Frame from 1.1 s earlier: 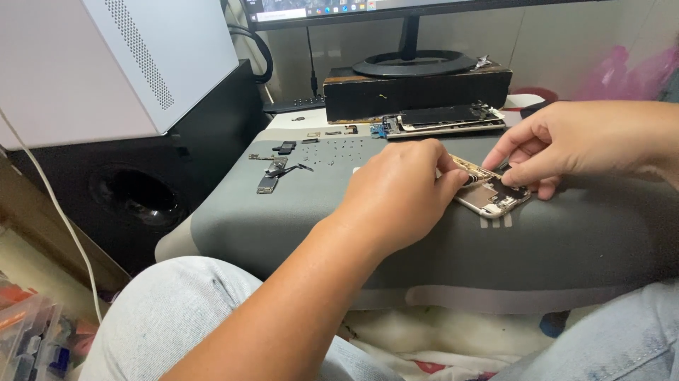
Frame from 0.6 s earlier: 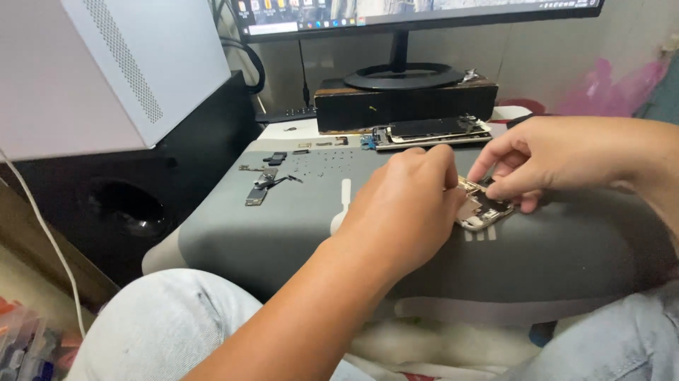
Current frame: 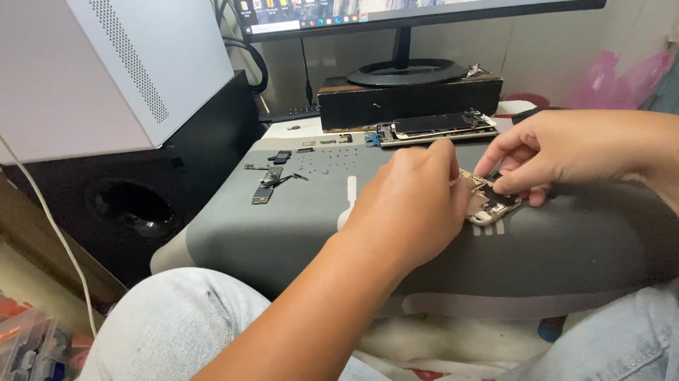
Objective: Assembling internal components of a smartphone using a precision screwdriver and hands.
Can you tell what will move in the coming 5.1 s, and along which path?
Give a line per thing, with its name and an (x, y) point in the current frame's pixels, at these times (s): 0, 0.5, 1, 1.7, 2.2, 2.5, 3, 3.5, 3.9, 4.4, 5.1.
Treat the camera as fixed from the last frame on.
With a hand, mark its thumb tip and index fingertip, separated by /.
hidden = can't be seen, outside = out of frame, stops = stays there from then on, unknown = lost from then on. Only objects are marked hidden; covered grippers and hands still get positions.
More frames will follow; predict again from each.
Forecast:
gold smartphone rear housing: (474, 197) (474, 198) (474, 198) (444, 187) (439, 189) (441, 189) (442, 188) (444, 192) (446, 196) (456, 188) (460, 196)
black precision screwdriver: (468, 186) (470, 189) (471, 189) (349, 156) (325, 180) (310, 150) (281, 95) (266, 87) (279, 89) (311, 97) (371, 128)
left hand: (459, 180)/(446, 190) (452, 172)/(440, 192) (457, 179)/(448, 191) (343, 158)/(316, 169) (288, 193)/(335, 183) (294, 186)/(330, 190) (265, 112)/(286, 98) (257, 109)/(274, 86) (266, 110)/(286, 87) (301, 111)/(310, 96) (365, 138)/(365, 134)
right hand: (496, 185)/(477, 185) (497, 187)/(476, 186) (499, 186)/(477, 187) (474, 186)/(474, 221) (469, 198)/(502, 228) (484, 175)/(466, 222) (475, 175)/(472, 216) (340, 166)/(346, 176) (375, 149)/(371, 136) (484, 160)/(457, 159) (464, 174)/(471, 184)

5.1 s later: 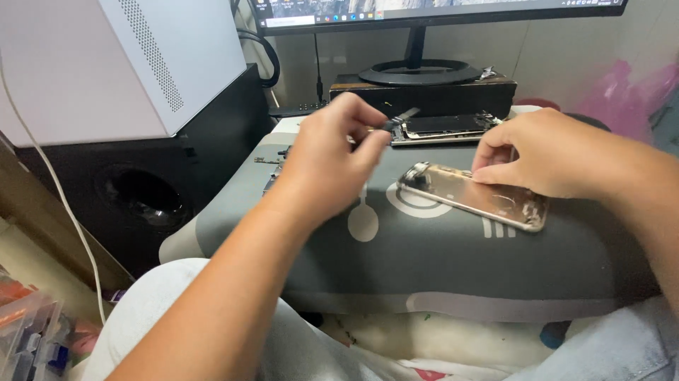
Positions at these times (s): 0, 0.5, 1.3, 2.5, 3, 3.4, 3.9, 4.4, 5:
gold smartphone rear housing: (472, 197) (494, 206) (496, 209) (498, 211) stops
black precision screwdriver: (388, 125) (453, 181) (468, 192) (471, 189) stops
left hand: (383, 135)/(382, 131) (449, 183)/(440, 187) (459, 191)/(450, 198) (468, 191)/(459, 192) (474, 187)/(458, 199) (475, 187)/(457, 183) (468, 186)/(463, 194) (471, 187)/(458, 186) (480, 191)/(464, 194)
right hand: (478, 176)/(484, 186) (498, 189)/(485, 189) (507, 194)/(482, 190) stops

